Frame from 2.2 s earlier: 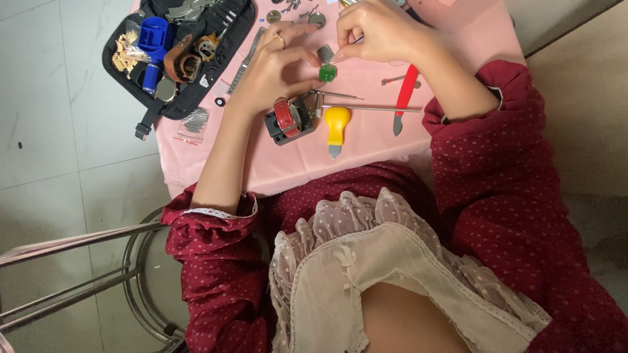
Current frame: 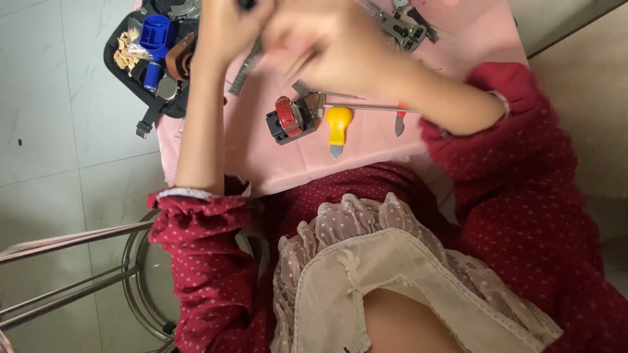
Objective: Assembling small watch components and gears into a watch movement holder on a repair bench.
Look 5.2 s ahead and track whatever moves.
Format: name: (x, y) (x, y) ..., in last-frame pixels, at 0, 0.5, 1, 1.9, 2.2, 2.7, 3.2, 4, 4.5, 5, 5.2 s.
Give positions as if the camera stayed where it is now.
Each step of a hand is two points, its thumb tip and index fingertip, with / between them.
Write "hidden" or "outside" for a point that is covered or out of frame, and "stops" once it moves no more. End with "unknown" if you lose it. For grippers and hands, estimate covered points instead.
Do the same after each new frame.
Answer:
metal tweezers: (303, 63) (227, 191) (273, 142) (340, 72) (341, 73) (339, 71) (341, 70) (338, 78) (329, 32) (337, 36) (338, 36)
right hand: (262, 64)/(279, 52) (205, 196)/(217, 171) (253, 27)/(253, 38) (345, 87)/(341, 88) (348, 92)/(346, 90) (345, 92)/(345, 89) (350, 86)/(349, 81) (337, 102)/(326, 95) (323, 46)/(326, 26) (344, 32)/(311, 15) (343, 32)/(312, 17)

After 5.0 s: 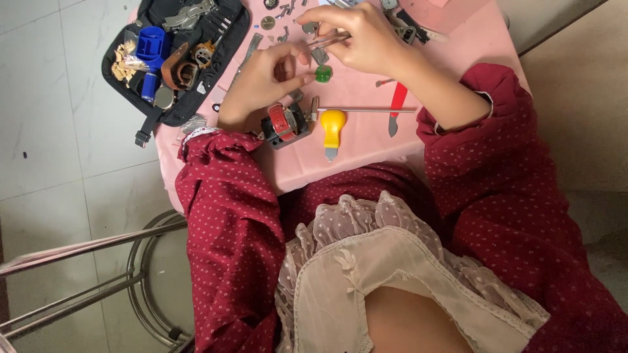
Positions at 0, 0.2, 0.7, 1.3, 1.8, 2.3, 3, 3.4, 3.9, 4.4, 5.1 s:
metal tweezers: (329, 40) (329, 40) (329, 41) (327, 45) (321, 52) stops
right hand: (336, 37)/(302, 21) (335, 36)/(303, 23) (335, 37)/(303, 25) (331, 41)/(299, 29) (320, 43)/(294, 33) (320, 47)/(291, 28) (321, 48)/(291, 35) (319, 49)/(287, 27) (323, 43)/(294, 32) stops

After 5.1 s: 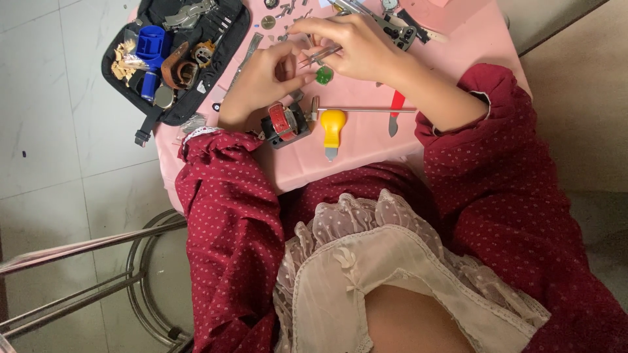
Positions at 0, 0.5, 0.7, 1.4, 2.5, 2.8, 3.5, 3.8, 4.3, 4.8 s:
right hand: (325, 45)/(293, 33) (327, 42)/(297, 40) (329, 46)/(300, 36) (334, 43)/(296, 37) (338, 48)/(304, 41) (337, 52)/(309, 43) (336, 48)/(307, 46) (330, 46)/(309, 41) (329, 47)/(303, 45) (328, 47)/(302, 42)

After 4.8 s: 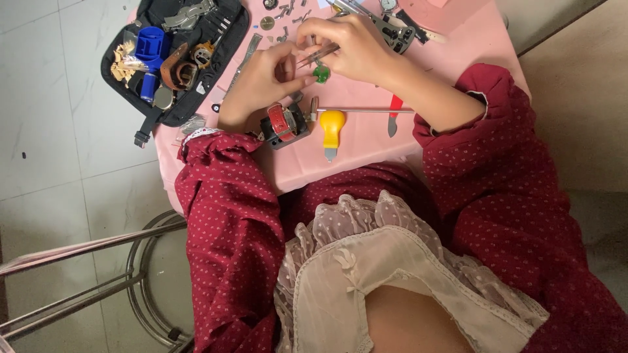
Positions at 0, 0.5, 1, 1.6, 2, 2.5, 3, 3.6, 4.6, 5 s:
metal tweezers: (318, 55) (319, 53) (322, 54) (320, 55) (320, 55) (326, 69) (321, 82) (338, 59) (341, 39) (340, 46)
left hand: (313, 80)/(306, 60) (313, 79)/(297, 71) (313, 80)/(304, 66) (313, 79)/(295, 71) (312, 79)/(310, 56) (308, 80)/(314, 57) (300, 84)/(307, 69) (312, 84)/(309, 67) (313, 88)/(303, 76) (313, 88)/(304, 77)
right hand: (327, 47)/(302, 43) (327, 44)/(304, 44) (330, 43)/(296, 38) (331, 45)/(297, 39) (324, 45)/(294, 32) (319, 69)/(289, 60) (325, 95)/(300, 83) (338, 81)/(341, 68) (332, 33)/(330, 34) (339, 51)/(346, 46)

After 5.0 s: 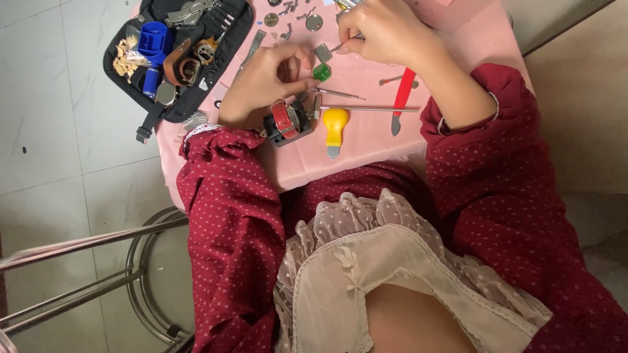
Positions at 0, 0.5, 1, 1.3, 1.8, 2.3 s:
left hand: (316, 86)/(306, 75) (315, 86)/(307, 74) (316, 86)/(306, 73) (316, 86)/(306, 73) (315, 84)/(308, 71) (317, 83)/(320, 44)

